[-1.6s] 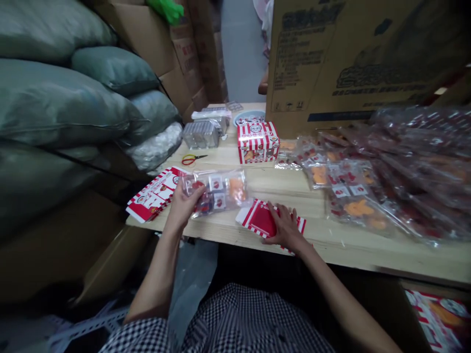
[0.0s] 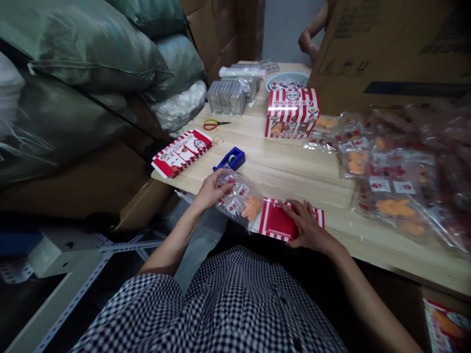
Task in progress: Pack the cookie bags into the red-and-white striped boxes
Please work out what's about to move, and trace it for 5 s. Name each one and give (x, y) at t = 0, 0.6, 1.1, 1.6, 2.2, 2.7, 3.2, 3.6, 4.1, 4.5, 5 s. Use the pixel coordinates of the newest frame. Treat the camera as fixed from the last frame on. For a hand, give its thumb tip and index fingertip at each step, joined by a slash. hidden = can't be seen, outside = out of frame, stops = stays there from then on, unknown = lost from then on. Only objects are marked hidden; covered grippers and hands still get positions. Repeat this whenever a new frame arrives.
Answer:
clear cookie bag: (239, 199) (241, 211) (241, 209) (222, 196) (237, 218) (241, 214) (243, 212) (243, 208) (246, 206) (254, 209) (259, 201)
left hand: (235, 187)/(233, 177) (232, 198)/(227, 191) (234, 195)/(228, 191) (211, 194)/(203, 186) (224, 212)/(217, 206) (233, 208)/(234, 199) (239, 206)/(242, 204) (240, 204)/(247, 191) (245, 202)/(254, 191) (262, 204)/(261, 197) (255, 199)/(256, 195)

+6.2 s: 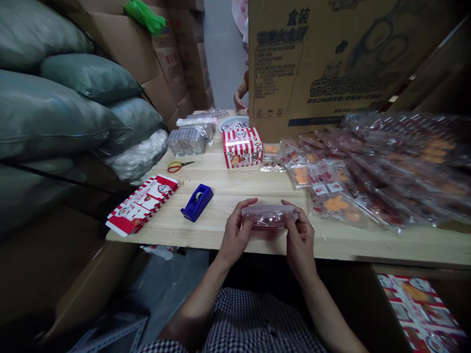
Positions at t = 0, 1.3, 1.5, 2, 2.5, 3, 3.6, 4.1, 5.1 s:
clear cookie bag: (269, 216) (262, 209) (261, 209) (266, 210) (266, 216) hidden hidden hidden hidden
red-and-white striped box: (268, 226) (261, 224) (260, 223) (264, 224) (264, 244) (260, 287) stops
left hand: (254, 215)/(255, 201) (248, 208)/(254, 199) (247, 207)/(253, 204) (254, 209)/(257, 201) (253, 212)/(256, 199) (244, 247)/(247, 242) (248, 253)/(255, 246) (251, 248)/(259, 241) (249, 251)/(259, 248)
right hand: (286, 213)/(283, 202) (271, 206)/(275, 202) (271, 206)/(275, 203) (287, 208)/(280, 204) (283, 216)/(279, 205) (275, 250)/(274, 245) (272, 256)/(268, 250) (268, 247)/(262, 245) (272, 253)/(259, 249)

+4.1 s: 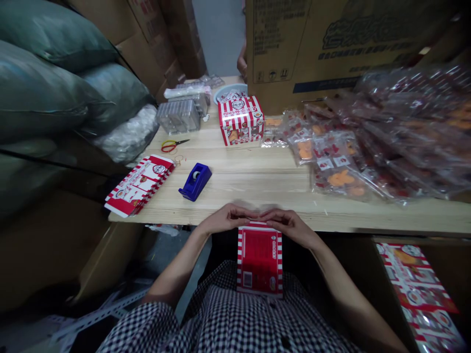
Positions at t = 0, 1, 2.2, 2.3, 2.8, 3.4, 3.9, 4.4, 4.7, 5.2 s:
red-and-white striped box: (260, 259) (259, 260) (266, 261) (266, 259) (264, 262) (261, 257) (264, 208) (262, 206) (266, 206) (267, 198)
left hand: (251, 224)/(259, 218) (249, 227)/(259, 224) (224, 212)/(224, 198) (192, 198)/(188, 190) (188, 186)/(187, 189) (182, 200)/(183, 204) (250, 209)/(245, 187) (260, 202)/(243, 182) (258, 199)/(250, 180) (262, 220)/(271, 214)
right hand: (269, 223)/(262, 222) (272, 229)/(260, 225) (275, 230)/(267, 223) (277, 229)/(271, 222) (273, 231)/(269, 225) (271, 227)/(269, 220) (272, 211)/(265, 207) (270, 215)/(262, 203) (277, 208)/(266, 197) (311, 216)/(316, 191)

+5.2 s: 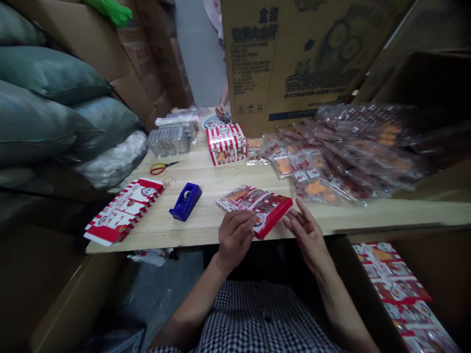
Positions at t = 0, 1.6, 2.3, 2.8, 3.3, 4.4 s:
red-and-white striped box: (125, 210) (125, 210) (129, 204) (252, 242) (264, 238) (256, 244)
left hand: (253, 229)/(259, 222) (237, 223)/(239, 210) (115, 210)/(116, 211) (235, 242)/(232, 223) (259, 241)/(257, 232) (241, 220)/(238, 206)

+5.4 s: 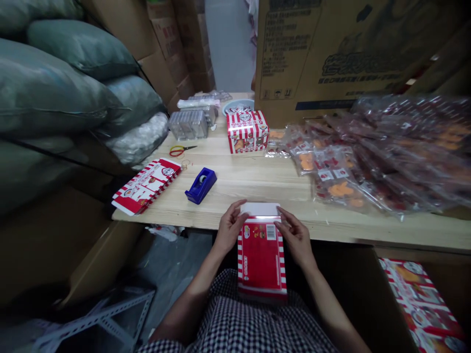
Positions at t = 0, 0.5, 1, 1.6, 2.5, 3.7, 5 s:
red-and-white striped box: (261, 255) (258, 254) (262, 247) (263, 254) (266, 254) (266, 256) (277, 254)
left hand: (247, 214)/(246, 204) (245, 220)/(247, 227) (248, 215)/(246, 209) (252, 224)/(257, 218) (257, 220)/(262, 220) (254, 232)/(264, 226) (253, 248)/(270, 239)
right hand: (278, 223)/(278, 209) (278, 222)/(277, 224) (276, 218)/(274, 203) (277, 223)/(273, 221) (277, 223)/(271, 220) (282, 234)/(274, 226) (290, 247)/(280, 236)

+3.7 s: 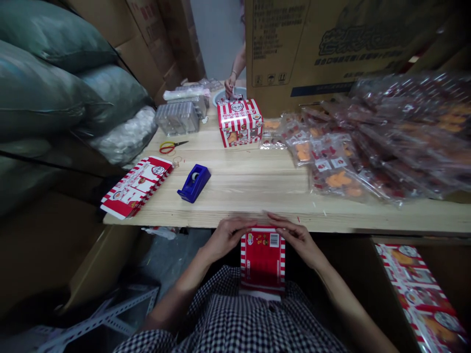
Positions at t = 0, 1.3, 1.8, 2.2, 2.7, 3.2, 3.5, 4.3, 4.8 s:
red-and-white striped box: (263, 258) (270, 261) (259, 250) (257, 251) (263, 249) (260, 223) (258, 203) (261, 206) (268, 210)
left hand: (250, 231)/(261, 224) (249, 249)/(266, 239) (243, 220)/(251, 214) (214, 199)/(214, 189) (186, 188)/(185, 192) (180, 201)/(180, 205) (218, 198)/(218, 192) (258, 191)/(241, 174) (249, 206)/(249, 204)
right hand: (280, 231)/(271, 223) (287, 246)/(277, 234) (273, 225)/(264, 216) (268, 218)/(264, 210) (279, 220)/(276, 211) unknown

